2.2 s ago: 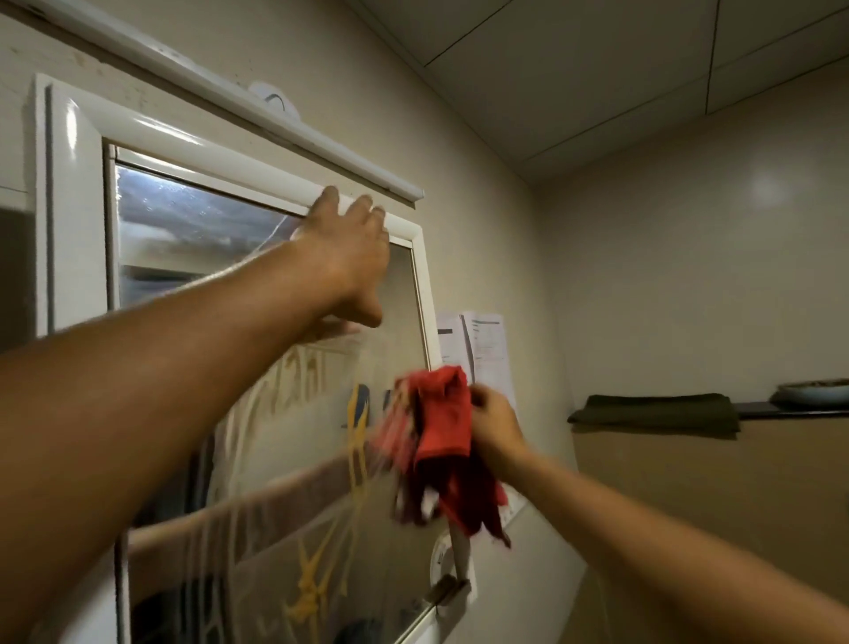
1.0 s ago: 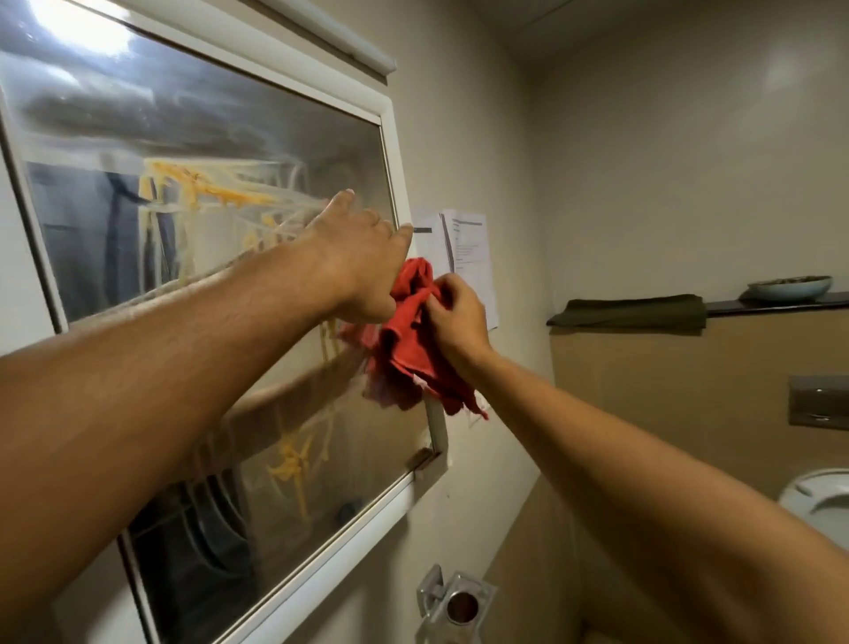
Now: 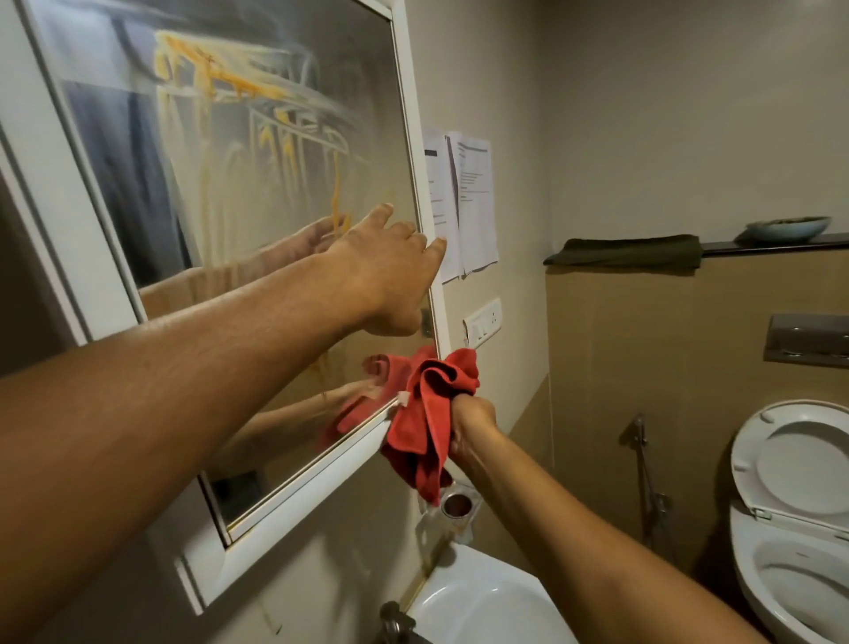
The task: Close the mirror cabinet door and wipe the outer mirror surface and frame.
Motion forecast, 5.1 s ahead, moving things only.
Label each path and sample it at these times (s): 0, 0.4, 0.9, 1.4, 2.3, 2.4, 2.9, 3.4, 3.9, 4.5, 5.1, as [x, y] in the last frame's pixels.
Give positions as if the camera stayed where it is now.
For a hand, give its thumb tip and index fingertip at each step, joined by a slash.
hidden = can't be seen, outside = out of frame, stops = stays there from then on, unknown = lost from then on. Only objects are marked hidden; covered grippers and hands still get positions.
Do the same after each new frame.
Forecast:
red cleaning cloth: [427, 418] [425, 423] [338, 498] [358, 471] [433, 411] [423, 421] [254, 588] [135, 632] outside outside outside
left hand: [413, 305]/[439, 230] [384, 331]/[411, 251] [306, 367]/[350, 265] [244, 375]/[281, 274] [254, 365]/[285, 274] [251, 365]/[283, 273] [242, 387]/[281, 296] [9, 355]/outside outside [33, 366]/[9, 211] [50, 354]/[31, 208]
right hand: [449, 402]/[436, 393] [446, 405]/[434, 399] [370, 472]/[362, 469] [382, 456]/[375, 451] [453, 393]/[442, 388] [452, 416]/[437, 398] [300, 541]/[290, 541] [166, 557]/[185, 552] [141, 542]/[173, 558] outside/[212, 600] outside/[232, 576]

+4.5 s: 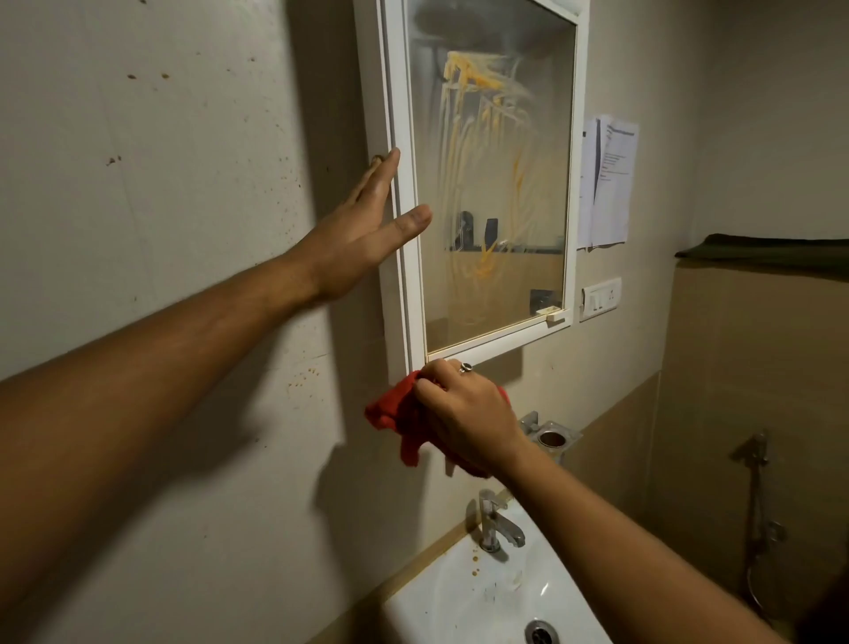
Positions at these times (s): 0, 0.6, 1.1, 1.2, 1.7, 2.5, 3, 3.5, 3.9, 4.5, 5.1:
red cleaning cloth: [414, 418] [428, 427] [420, 409] [438, 373] [491, 344] [555, 342] [567, 319] [638, 293] [583, 293] [565, 155] [436, 63]
left hand: [426, 206]/[396, 147] [433, 202]/[402, 146] [450, 239]/[410, 171] [475, 289]/[433, 201] [504, 230]/[500, 246] [564, 268]/[538, 244] [562, 240]/[569, 262] [590, 223]/[579, 236] [577, 220]/[575, 239] outside outside
right hand: [408, 423]/[416, 389] [417, 427]/[425, 383] [446, 347]/[448, 354] [474, 309]/[479, 318] [485, 309]/[506, 242] [598, 281]/[558, 290] [591, 271]/[565, 274] [665, 227]/[631, 232] [610, 206]/[600, 221] [573, 98]/[587, 89] outside

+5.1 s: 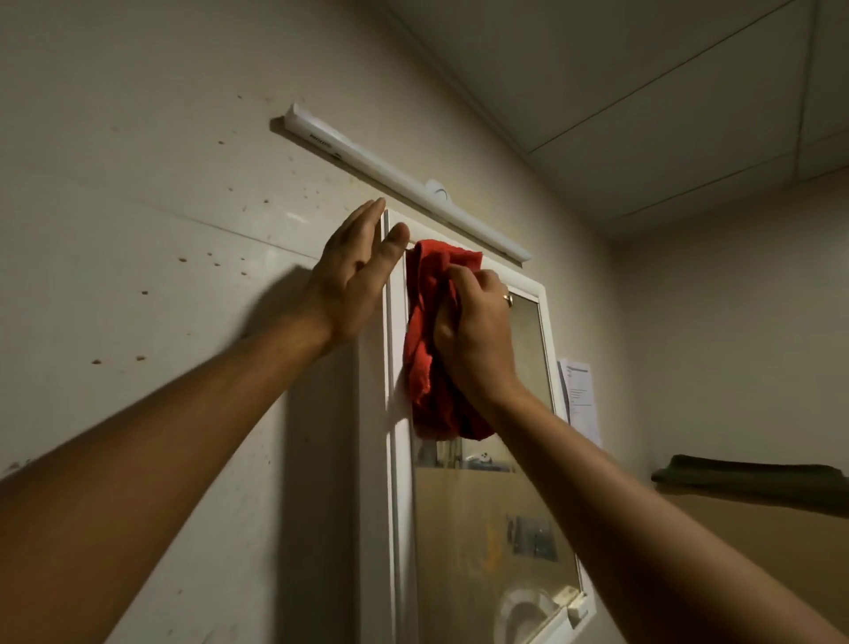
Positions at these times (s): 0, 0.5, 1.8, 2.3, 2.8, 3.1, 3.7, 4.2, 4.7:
red cleaning cloth: [432, 339] [422, 385] [428, 339] [433, 342] [438, 345] [527, 361] [448, 369] [481, 405] [532, 461]
left hand: [401, 227]/[382, 196] [409, 234]/[380, 192] [370, 224]/[376, 205] unknown
right hand: [444, 293]/[442, 268] [387, 382]/[420, 312] [421, 308]/[449, 255] unknown

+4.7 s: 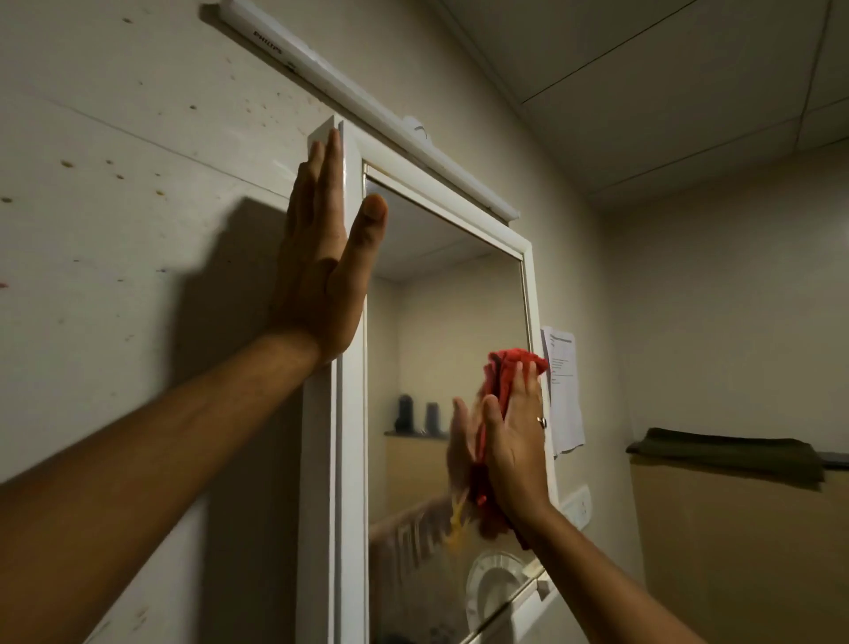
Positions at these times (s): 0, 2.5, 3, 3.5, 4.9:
red cleaning cloth: [507, 432] [520, 491] [545, 492] outside [422, 283]
right hand: [491, 395]/[520, 357] [504, 514]/[508, 498] [554, 513]/[554, 490] [479, 595]/[486, 594] [377, 251]/[424, 199]

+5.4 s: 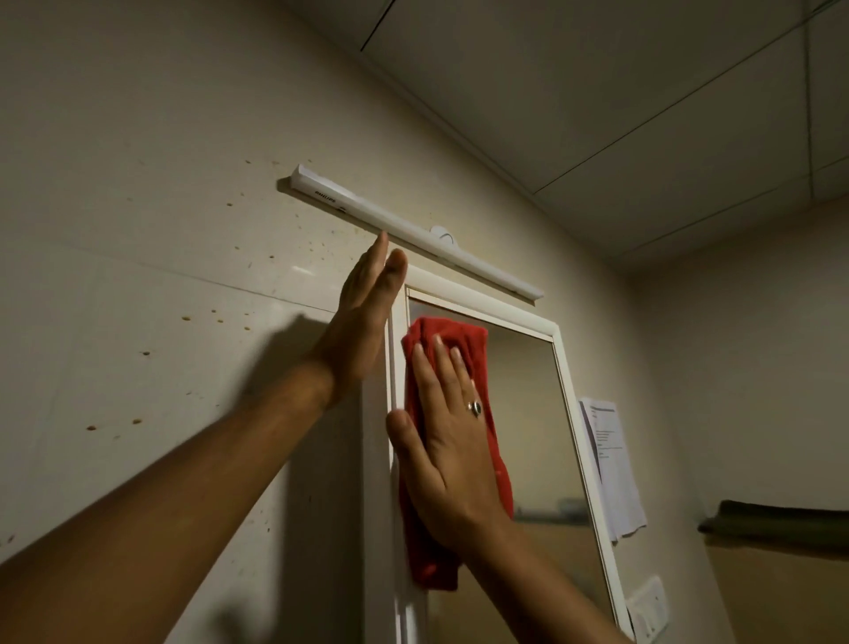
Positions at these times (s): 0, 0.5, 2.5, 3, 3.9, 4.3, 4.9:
red cleaning cloth: [459, 410] [454, 430] hidden hidden [450, 548] [547, 496] [490, 560]

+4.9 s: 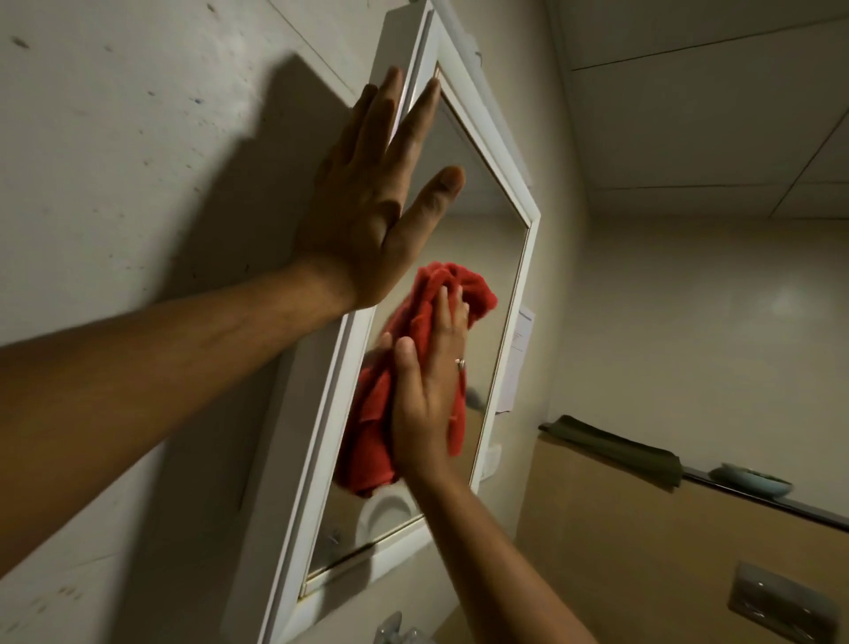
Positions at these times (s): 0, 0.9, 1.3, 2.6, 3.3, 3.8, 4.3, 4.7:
red cleaning cloth: [418, 378] [456, 444] [354, 518] [324, 580] outside hidden hidden hidden
left hand: [450, 171]/[427, 85] [453, 289]/[436, 198] [445, 330]/[428, 231] [427, 369]/[422, 279] outside/[331, 464] unknown
right hand: [403, 338]/[445, 291] [455, 416]/[485, 383] [328, 467]/[357, 395] [351, 525]/[397, 487] outside unknown

